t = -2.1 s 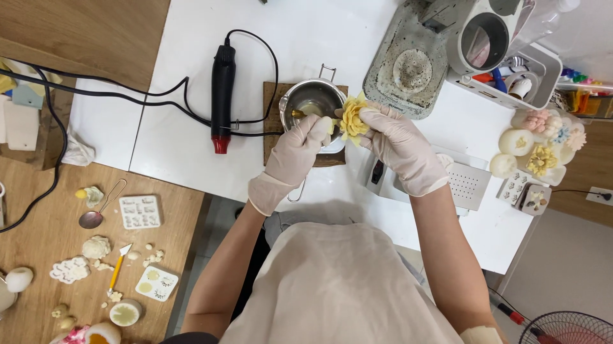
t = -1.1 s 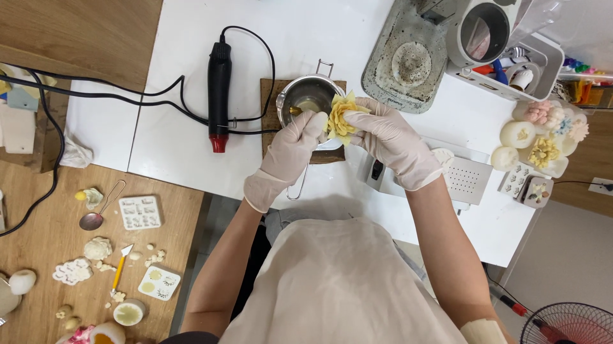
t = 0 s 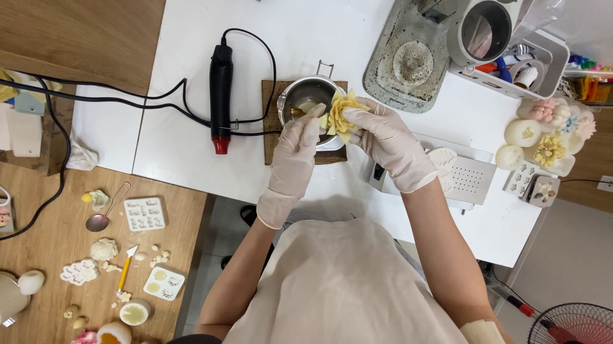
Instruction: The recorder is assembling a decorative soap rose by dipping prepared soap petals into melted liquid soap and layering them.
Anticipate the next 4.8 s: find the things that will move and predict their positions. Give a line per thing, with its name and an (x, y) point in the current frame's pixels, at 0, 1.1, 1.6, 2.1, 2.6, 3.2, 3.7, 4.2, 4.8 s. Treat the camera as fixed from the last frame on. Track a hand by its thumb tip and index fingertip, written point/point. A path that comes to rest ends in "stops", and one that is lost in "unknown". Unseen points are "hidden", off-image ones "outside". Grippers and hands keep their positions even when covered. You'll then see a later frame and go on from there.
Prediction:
left hand: (315, 126)/(321, 111) (311, 123)/(320, 120) (307, 122)/(319, 121) (309, 122)/(321, 123) (312, 119)/(324, 128) (319, 124)/(329, 130) (321, 129)/(330, 137) (320, 130)/(328, 139) (322, 127)/(330, 132)

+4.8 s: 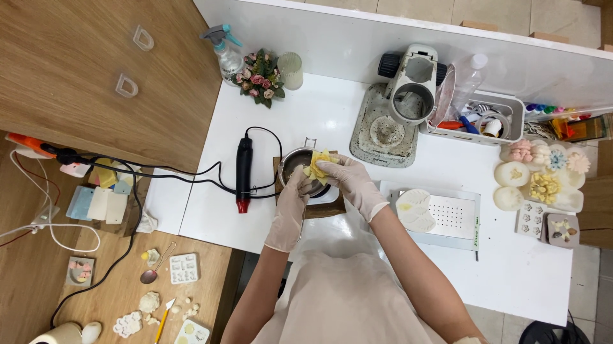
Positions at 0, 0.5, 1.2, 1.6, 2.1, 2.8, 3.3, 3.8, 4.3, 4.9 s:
right hand: (321, 163)/(323, 159) (320, 164)/(322, 159) (320, 164)/(321, 159) (321, 163)/(322, 158) (324, 160)/(322, 156) (324, 159)/(323, 154) (326, 159)/(324, 154) (330, 157)/(329, 153) stops

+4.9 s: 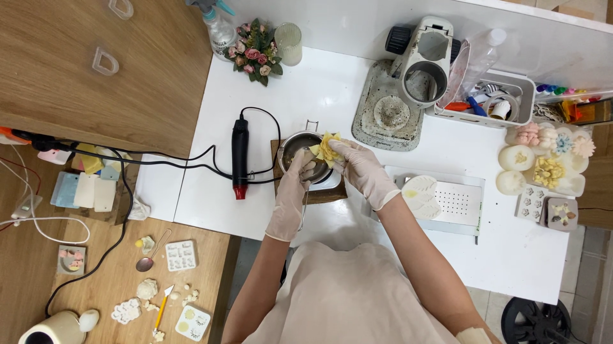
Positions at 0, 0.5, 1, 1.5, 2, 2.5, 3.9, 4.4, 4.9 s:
yellow soap rose: (328, 149) (329, 145) (329, 146) (333, 149) (357, 153) (482, 215) (465, 204) (462, 204) (464, 198)
pale yellow soap petal: (315, 149) (316, 144) (314, 149) (317, 156) (337, 159) hidden hidden hidden hidden
left hand: (299, 154)/(315, 154) (297, 153)/(314, 151) (298, 154)/(311, 157) (296, 151)/(315, 151) (305, 156)/(323, 153) (362, 180)/(372, 183) (373, 195)/(381, 196) (368, 195)/(376, 196) (379, 191)/(365, 177)
right hand: (334, 143)/(331, 139) (336, 138)/(332, 137) (333, 142)/(332, 137) (337, 149)/(334, 138) (362, 151)/(355, 143) (483, 212)/(477, 208) (456, 201)/(461, 196) (457, 202)/(465, 194) (511, 222)/(498, 215)

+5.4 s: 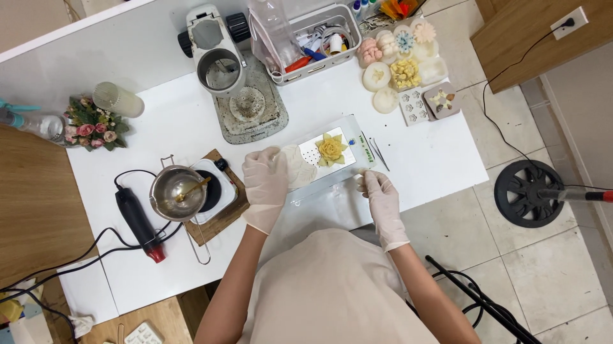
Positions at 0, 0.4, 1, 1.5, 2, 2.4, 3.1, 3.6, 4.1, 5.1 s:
metal tweezers: (378, 154) (378, 154) (378, 154) (378, 154) (378, 154) (378, 154) (373, 146) (389, 148) (333, 174) (331, 168)
left hand: (283, 158)/(275, 150) (319, 170)/(311, 154) (318, 163)/(314, 157) (319, 162)/(312, 159) (319, 162)/(311, 159) (318, 163)/(311, 160) (306, 166)/(302, 157) (318, 170)/(316, 161) (314, 167)/(316, 161) (312, 165)/(320, 158)
right hand: (369, 173)/(361, 173) (361, 168)/(355, 166) (360, 169)/(354, 167) (357, 168)/(352, 166) (357, 169)/(351, 166) (358, 168)/(352, 165) (376, 156)/(383, 151) (387, 158)/(393, 157) (339, 185)/(343, 180) (337, 178)/(341, 172)

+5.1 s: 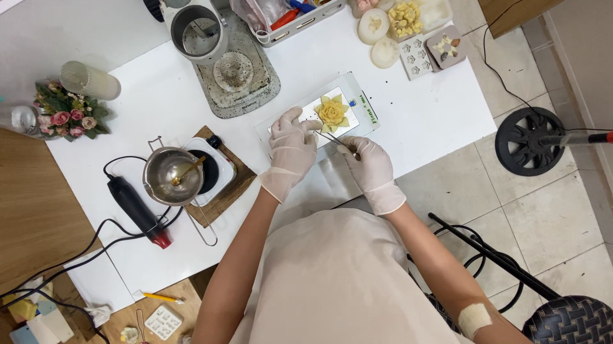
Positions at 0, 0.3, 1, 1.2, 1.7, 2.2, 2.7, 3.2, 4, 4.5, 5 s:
white silicone leaf mold: hidden hidden (300, 134) (300, 134) (300, 134) (293, 142) (299, 150) (291, 179) (290, 179) (314, 182) (280, 184)
metal tweezers: (333, 140) (335, 138) (334, 135) (337, 137) (348, 146) stops
pale yellow-green soap leaf: hidden hidden hidden hidden hidden (281, 147) (290, 155) (292, 189) (302, 182) (328, 171) (291, 155)
left hand: (311, 137)/(320, 129) (313, 138)/(319, 128) (303, 144)/(307, 130) (312, 139)/(306, 126) (315, 150)/(297, 133) (292, 146)/(268, 123) (286, 136)/(284, 128) (267, 174)/(272, 170) (260, 169)/(274, 159) (286, 168)/(286, 161) (261, 176)/(260, 158)
right hand: (339, 150)/(343, 142) (338, 145)/(347, 139) (334, 149)/(355, 135) (336, 152)/(355, 138) (349, 162)/(367, 139) (331, 173)/(331, 165) (328, 152)/(310, 159) (322, 166)/(312, 169) (322, 166)/(305, 163) (340, 150)/(317, 145) (308, 145)/(299, 149)

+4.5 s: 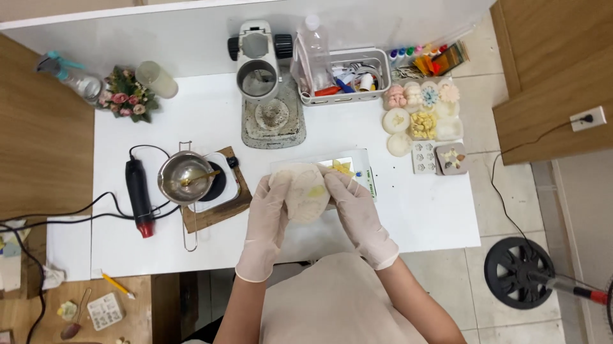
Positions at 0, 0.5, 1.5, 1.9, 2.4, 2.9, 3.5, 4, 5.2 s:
white silicone leaf mold: (301, 192) (273, 177) (256, 170) (262, 164) (269, 170) (258, 146) (272, 147) (393, 161) (400, 194)
pale yellow-green soap leaf: (316, 192) (291, 163) (263, 155) (270, 152) (280, 158) (269, 137) (263, 141) hidden (295, 157)
left hand: (283, 177)/(285, 174) (261, 169)/(266, 159) (243, 140)/(258, 137) (250, 133)/(267, 139) (263, 139)/(281, 149) (244, 138)/(236, 116) (248, 129)/(276, 119) (283, 146)/(297, 145) (286, 149)/(298, 145)
right hand: (331, 177)/(315, 169) (306, 160)/(299, 163) (281, 140)/(269, 144) (287, 142)/(284, 152) (289, 148)/(283, 154) (289, 131)/(293, 137) (287, 134)/(288, 135) (424, 152)/(414, 159) (418, 194)/(420, 199)

